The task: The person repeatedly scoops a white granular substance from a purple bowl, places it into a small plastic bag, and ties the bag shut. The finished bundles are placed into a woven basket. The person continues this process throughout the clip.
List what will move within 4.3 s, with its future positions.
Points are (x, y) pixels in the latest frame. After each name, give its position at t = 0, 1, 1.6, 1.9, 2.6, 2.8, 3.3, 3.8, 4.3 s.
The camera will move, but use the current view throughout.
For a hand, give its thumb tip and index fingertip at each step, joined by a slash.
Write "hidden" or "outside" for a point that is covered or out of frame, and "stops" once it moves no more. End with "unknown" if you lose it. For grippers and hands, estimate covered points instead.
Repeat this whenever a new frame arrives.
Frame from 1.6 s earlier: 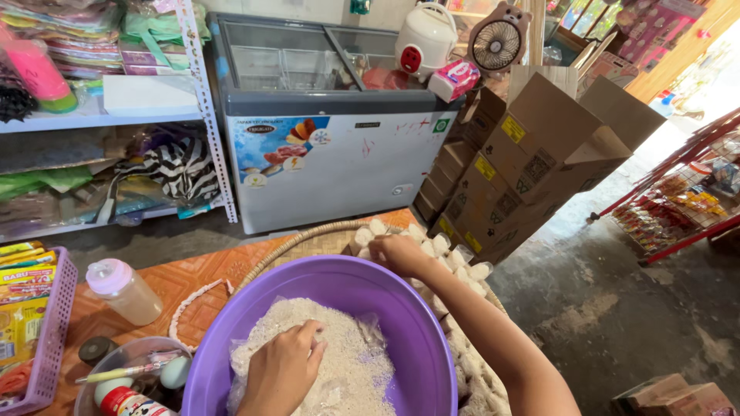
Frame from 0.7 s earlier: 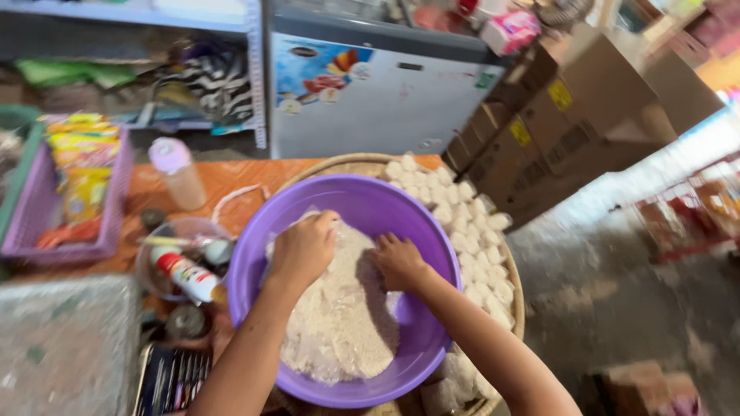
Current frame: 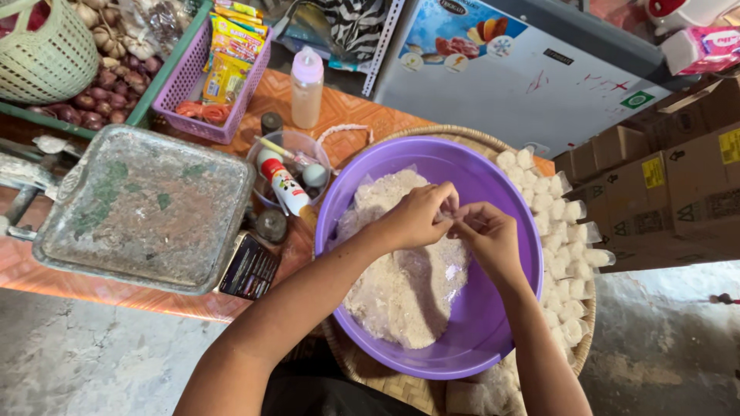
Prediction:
small clear plastic bag: (449, 216) (430, 210) (434, 216) (435, 218) (431, 216) (434, 214) stops
left hand: (451, 222)/(447, 207) (433, 204)/(431, 205) (435, 216)/(443, 211) (436, 220)/(443, 211) (435, 214)/(442, 204) (435, 207)/(442, 199) (436, 204)/(447, 196) (438, 213)/(447, 204) (442, 214)/(445, 205)
right hand: (453, 222)/(455, 214) (407, 326)/(418, 322) (500, 196)/(482, 192) (498, 182)/(483, 177) (470, 193)/(457, 187) (430, 229)/(439, 203) (423, 239)/(419, 244) (505, 170)/(487, 168) (489, 176)/(475, 177)

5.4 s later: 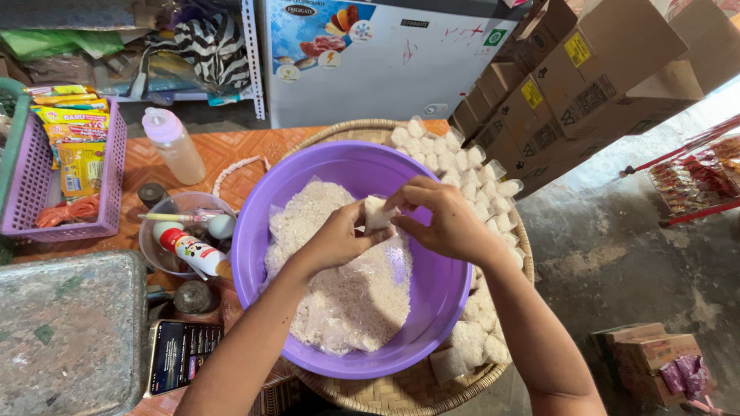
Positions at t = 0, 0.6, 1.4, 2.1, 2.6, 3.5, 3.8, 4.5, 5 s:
small clear plastic bag: (377, 216) (379, 223) (483, 247) hidden hidden hidden hidden hidden hidden
small clear plastic bag: hidden hidden hidden hidden hidden hidden (346, 209) (351, 204) (358, 195)
left hand: (393, 235)/(388, 216) (389, 246)/(386, 218) (384, 227)/(386, 215) (392, 277)/(389, 268) (347, 382)/(330, 362) (354, 283)/(349, 269) (355, 167)/(354, 153) (319, 223)/(336, 193) (346, 195)/(348, 190)
right hand: (395, 222)/(391, 210) (399, 235)/(400, 229) (493, 249)/(509, 252) (475, 291)/(476, 290) (463, 254)/(468, 244) (426, 213)/(428, 188) (343, 212)/(342, 201) (364, 194)/(361, 187) (372, 182)/(368, 184)

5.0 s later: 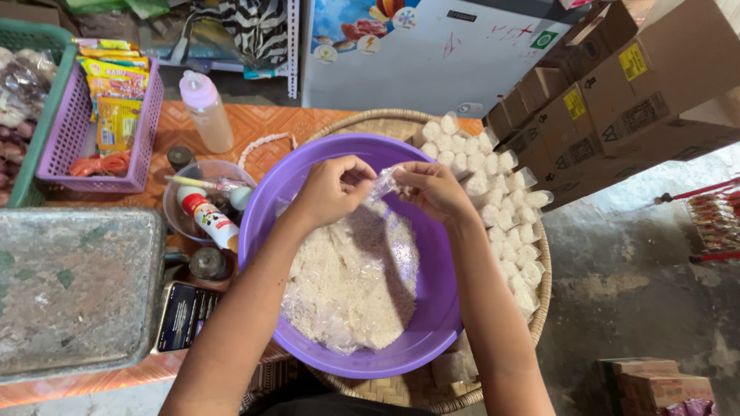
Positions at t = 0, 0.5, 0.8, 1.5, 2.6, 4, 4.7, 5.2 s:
small clear plastic bag: (382, 185) (368, 186) (368, 191) (351, 172) (349, 179) (360, 211) (356, 200) (358, 204)
left hand: (369, 183)/(372, 178) (363, 177)/(362, 179) (359, 183)/(361, 180) (340, 164)/(350, 154) (343, 172)/(351, 166) (355, 213)/(352, 207) (350, 192)/(357, 184) (356, 198)/(364, 192)
right hand: (398, 173)/(393, 174) (378, 177)/(377, 181) (378, 185)/(380, 182) (329, 269)/(331, 264) (350, 215)/(360, 235) (384, 174)/(363, 183) (346, 235)/(354, 213) (380, 200)/(369, 206)

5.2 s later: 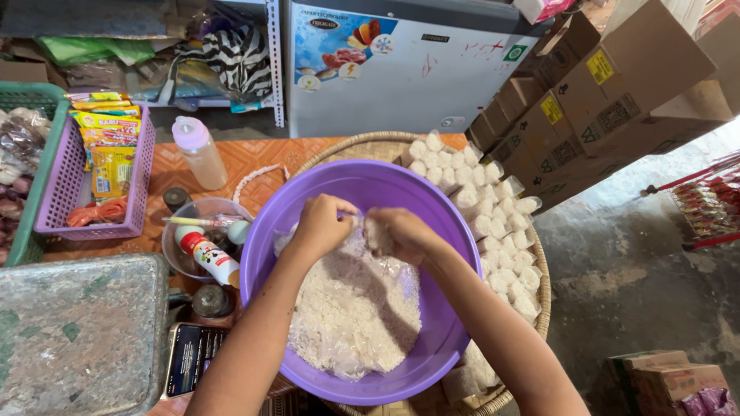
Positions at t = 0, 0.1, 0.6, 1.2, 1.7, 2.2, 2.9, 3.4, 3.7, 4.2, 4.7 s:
small clear plastic bag: (350, 222) (353, 222) (353, 221) (355, 224) (366, 227) (372, 226) (386, 229) (441, 138) (403, 160) (402, 164) hidden
left hand: (348, 216)/(355, 210) (351, 220)/(357, 212) (352, 224)/(354, 215) (354, 220)/(359, 213) (364, 217)/(370, 211) (379, 250)/(384, 226) (384, 258)/(388, 248) (364, 214)/(365, 198) (356, 203)/(355, 186) (348, 188)/(347, 170) (328, 178)/(324, 160)
right hand: (372, 216)/(362, 222) (383, 189)/(370, 198) (381, 168)/(371, 175) (379, 201)/(371, 203) (372, 233)/(370, 224) (389, 232)/(389, 225) (412, 227)/(411, 229) (455, 117)/(455, 117) (412, 149)/(413, 151) (417, 158)/(416, 155) (333, 244)/(317, 223)

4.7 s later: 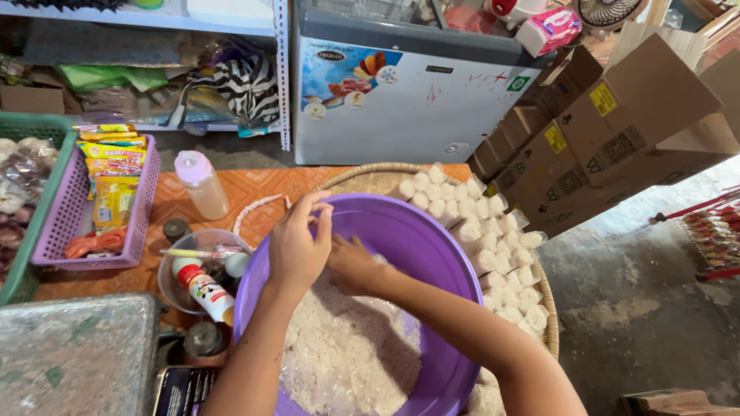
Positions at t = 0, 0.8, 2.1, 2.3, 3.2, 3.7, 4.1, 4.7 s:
small clear plastic bag: hidden (363, 258) (353, 265) (350, 265) (354, 258) (351, 263) (345, 266) (352, 259)
left hand: (328, 211)/(324, 193) (360, 248)/(357, 246) (339, 261)/(346, 262) (336, 267)/(350, 265) (343, 261)/(350, 254) (344, 260)/(349, 253) (340, 256)/(347, 250) (345, 247)/(354, 240)
right hand: (333, 274)/(317, 252) (364, 270)/(365, 250) (393, 235)/(381, 240) (394, 235)/(382, 238) (372, 238)/(361, 244) (359, 281)/(347, 265) (375, 250)/(371, 243) (364, 293)/(357, 284)

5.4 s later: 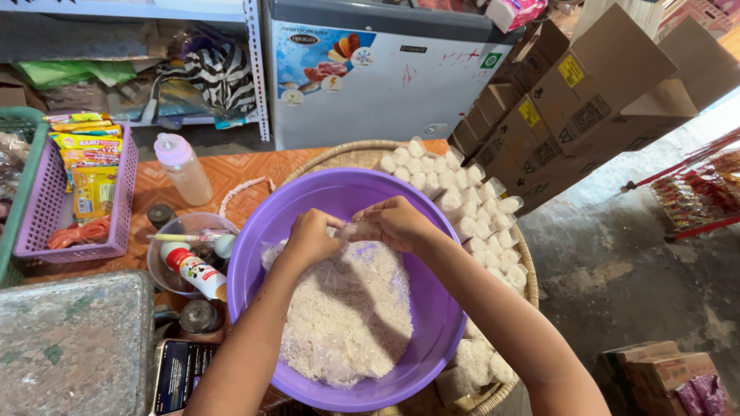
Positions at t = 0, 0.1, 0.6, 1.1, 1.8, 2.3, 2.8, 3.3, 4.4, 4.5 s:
small clear plastic bag: (342, 237) (342, 236) (341, 239) (348, 235) (439, 184) (437, 198) hidden hidden hidden hidden
small clear plastic bag: hidden hidden hidden hidden hidden hidden hidden (365, 254) (347, 230) (356, 228)
left hand: (347, 239)/(346, 226) (346, 240)/(347, 226) (348, 238)/(346, 222) (357, 259)/(345, 251) (346, 226)/(344, 224) (334, 212)/(335, 208) (321, 185)/(323, 205) (337, 190)/(325, 205) (349, 220)/(348, 218) (355, 223)/(355, 220)
right hand: (365, 211)/(356, 219) (365, 211)/(356, 219) (353, 245)/(351, 242) (364, 236)/(360, 232) (443, 180)/(446, 178) (441, 203)/(439, 202) (438, 194)/(439, 196) (371, 257)/(378, 255) (370, 224)/(370, 224) (365, 229)/(362, 228)

